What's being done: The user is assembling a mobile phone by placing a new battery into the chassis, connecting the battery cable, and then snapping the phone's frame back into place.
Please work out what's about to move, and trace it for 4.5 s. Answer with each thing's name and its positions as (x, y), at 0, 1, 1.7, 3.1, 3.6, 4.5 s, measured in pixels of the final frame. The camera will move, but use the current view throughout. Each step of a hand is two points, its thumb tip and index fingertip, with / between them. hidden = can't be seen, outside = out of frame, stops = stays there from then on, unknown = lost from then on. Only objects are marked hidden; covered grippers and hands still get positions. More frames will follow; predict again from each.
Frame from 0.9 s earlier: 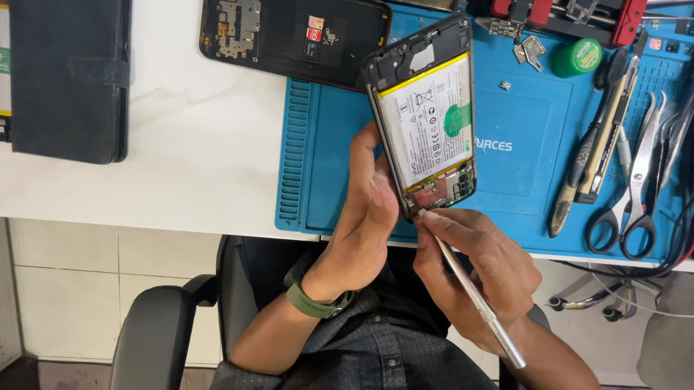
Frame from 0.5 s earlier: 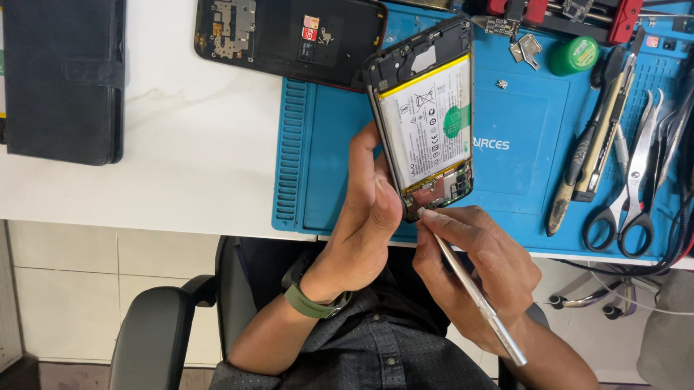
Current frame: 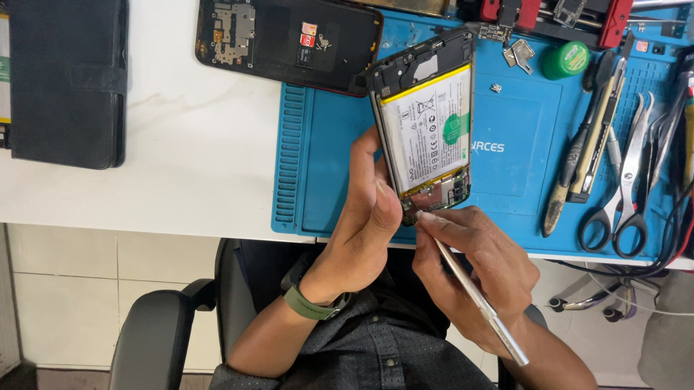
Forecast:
silver precision knife: (471, 286) (468, 286) (467, 292) (474, 289) (470, 287) (596, 257)
left hand: (389, 198)/(398, 116) (392, 201)/(401, 113) (397, 176)/(397, 112) (401, 175)/(400, 112) (401, 175)/(401, 111) (422, 186)/(392, 103)
right hand: (418, 228)/(431, 224) (413, 230)/(419, 225) (416, 233)/(419, 229) (420, 239)/(488, 244) (417, 231)/(430, 230) (543, 222)/(552, 198)

